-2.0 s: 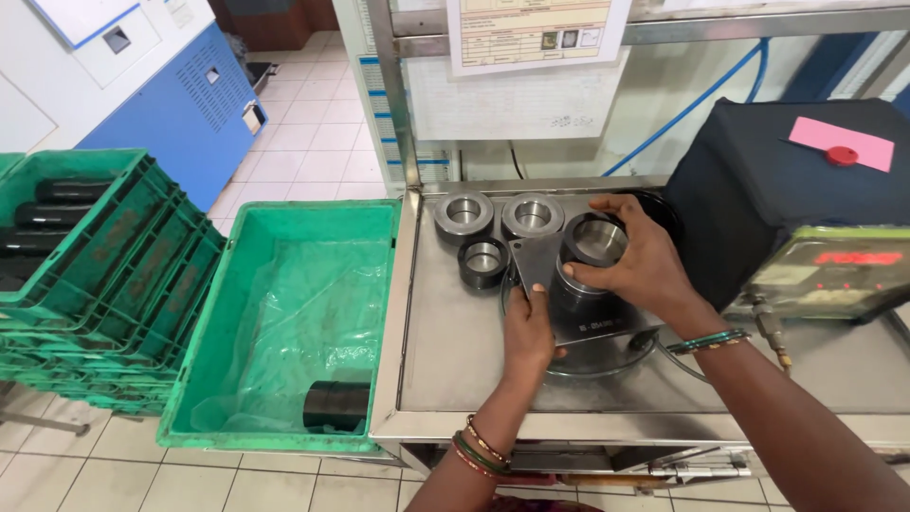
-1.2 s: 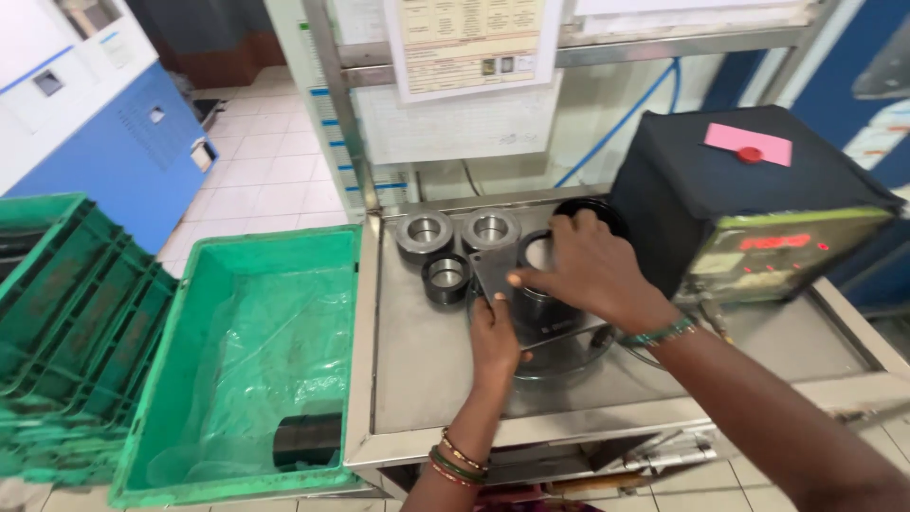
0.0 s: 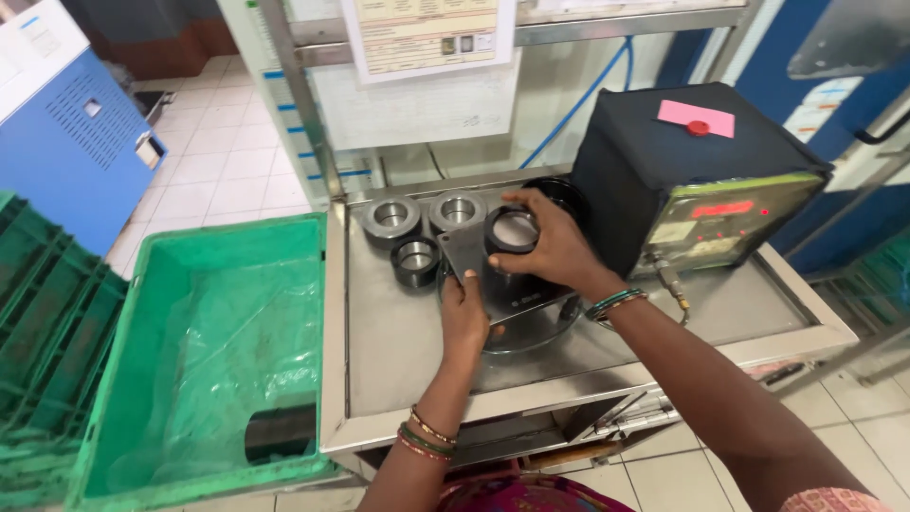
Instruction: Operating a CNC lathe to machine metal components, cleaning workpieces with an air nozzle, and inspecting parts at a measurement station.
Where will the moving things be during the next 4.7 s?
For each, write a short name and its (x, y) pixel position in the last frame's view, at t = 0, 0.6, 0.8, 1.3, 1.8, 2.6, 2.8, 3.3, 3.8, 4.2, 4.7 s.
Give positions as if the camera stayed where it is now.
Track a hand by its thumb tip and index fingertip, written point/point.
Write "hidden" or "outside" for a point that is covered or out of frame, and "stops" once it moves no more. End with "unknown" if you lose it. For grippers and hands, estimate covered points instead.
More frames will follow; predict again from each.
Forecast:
black metal ring with shiny bore: (512, 240) (300, 346) (202, 409) (257, 436) (352, 440) hidden hidden hidden hidden hidden hidden
left hand: (466, 271)/(475, 284) (304, 318)/(314, 314) (247, 391)/(207, 396) (264, 393)/(245, 423) (597, 344)/(586, 325) outside outside outside outside outside outside
right hand: (494, 260)/(503, 199) (356, 392)/(329, 302) (434, 413)/(423, 371) (595, 434)/(595, 418) outside/(870, 503) outside outside outside outside outside outside

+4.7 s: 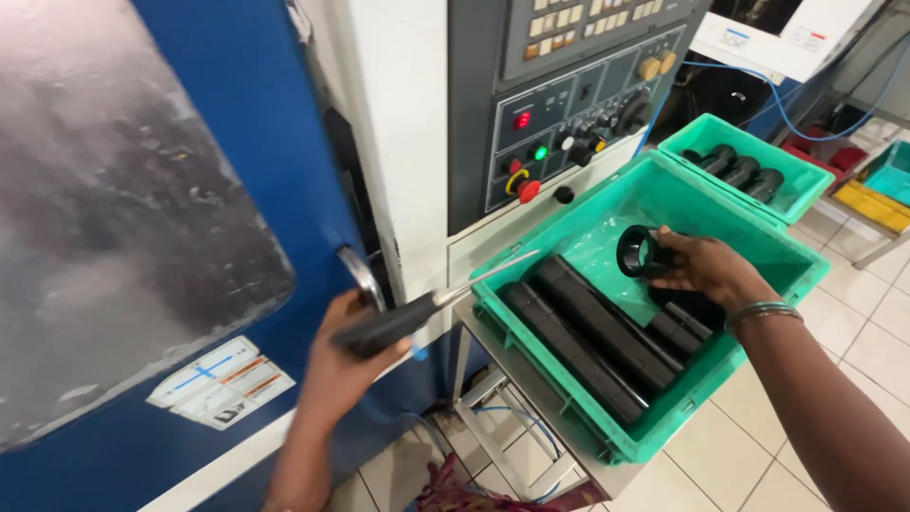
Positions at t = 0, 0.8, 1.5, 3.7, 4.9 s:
black air blow gun: (388, 326) (424, 271) (418, 279) outside (89, 351)
black unmachined metal ring: (643, 252) (608, 264) (595, 264) hidden (109, 208)
blue sliding lathe door with window: (128, 242) (46, 223) (1, 228) outside outside
left hand: (406, 345)/(378, 312) (428, 296)/(402, 279) (424, 299)/(404, 289) outside (123, 350)/(120, 377)
right hand: (662, 231)/(650, 243) (617, 244)/(626, 245) (593, 274)/(603, 251) unknown

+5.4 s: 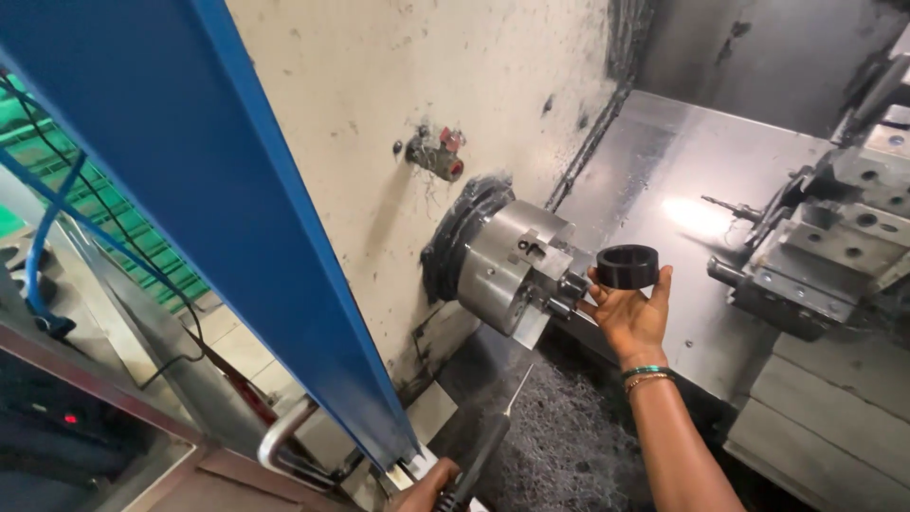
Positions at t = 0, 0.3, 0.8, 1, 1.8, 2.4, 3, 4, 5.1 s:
black air blow gun: (479, 455) (474, 446) (506, 398) (550, 352) (555, 338) (575, 423) (587, 423) (543, 402) (553, 409)
black unmachined metal ring: (627, 266) (623, 261) (646, 265) (695, 323) (698, 421) (731, 460) (730, 458) (751, 468) (701, 434)
black metal ring with shiny bore: (569, 294) (571, 295) (587, 307) (622, 356) (634, 458) (666, 494) (665, 492) (682, 496) (642, 471)
left hand: (464, 492)/(460, 481) (449, 471)/(453, 460) (523, 434)/(499, 418) (570, 389)/(543, 373) (574, 362)/(537, 346) (589, 468)/(563, 438) (605, 461)/(569, 419) (560, 421)/(536, 413) (523, 444)/(531, 422)
right hand: (674, 267)/(608, 259) (668, 265)/(606, 256) (692, 267)/(630, 262) (748, 328)/(681, 311) (755, 428)/(686, 403) (793, 466)/(724, 433) (791, 466)/(727, 432) (808, 473)/(744, 439) (758, 440)/(692, 413)

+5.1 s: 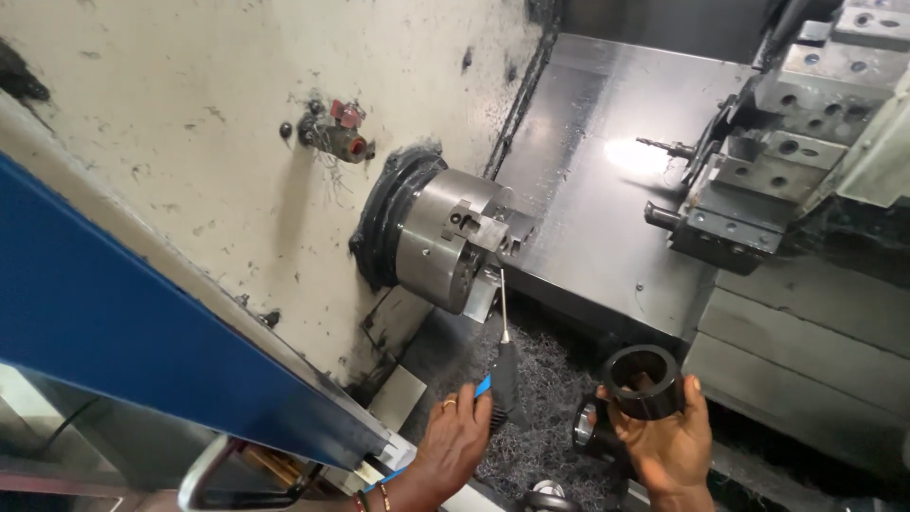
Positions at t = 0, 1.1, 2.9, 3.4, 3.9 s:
black air blow gun: (502, 381) (506, 359) hidden hidden (243, 491)
black unmachined metal ring: (644, 381) (653, 397) (535, 275) (520, 271) (518, 269)
black metal ring with shiny bore: (594, 425) (605, 441) (535, 321) (531, 317) (539, 315)
blue sliding lathe door with window: (121, 327) (121, 327) (121, 327) (121, 327) (0, 283)
left hand: (477, 421)/(481, 397) (520, 404)/(491, 370) unknown
right hand: (696, 378)/(634, 361) (706, 393)/(639, 377) (538, 286)/(541, 264) (518, 277)/(535, 257) (518, 276)/(542, 256)

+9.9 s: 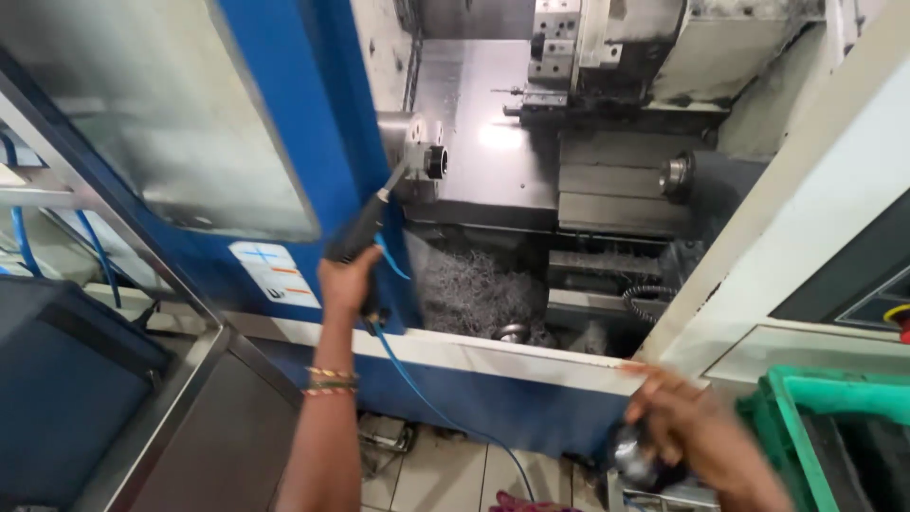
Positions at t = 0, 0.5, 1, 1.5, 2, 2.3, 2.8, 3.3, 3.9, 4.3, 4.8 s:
black air blow gun: (358, 236) (486, 352) (424, 371) (483, 357) (622, 486) (619, 497) (616, 473) (605, 466) (639, 471) (605, 475) (595, 473)
black metal ring with shiny bore: (640, 455) (605, 449) (512, 446) (410, 443) (426, 369) (439, 368) (433, 379) (428, 376) (407, 373) (407, 371) (395, 376)
blue sliding lathe door with window: (199, 142) (405, 143) (380, 173) stops
left hand: (380, 250)/(364, 235) (475, 359)/(497, 366) (450, 426)/(445, 380) (441, 401)/(484, 356) (437, 331)/(437, 321) (454, 334)/(463, 337) (466, 348)/(480, 342) (460, 341)/(470, 336) (441, 362)/(455, 340) (433, 338)/(446, 330) (411, 352)/(412, 334)
right hand: (652, 381)/(632, 372) (570, 398)/(553, 396) (395, 452)/(384, 443) (485, 416)/(498, 360) outside/(665, 504) outside/(660, 503) outside (625, 507)/(638, 504) (681, 509)/outside (639, 509)/outside outside

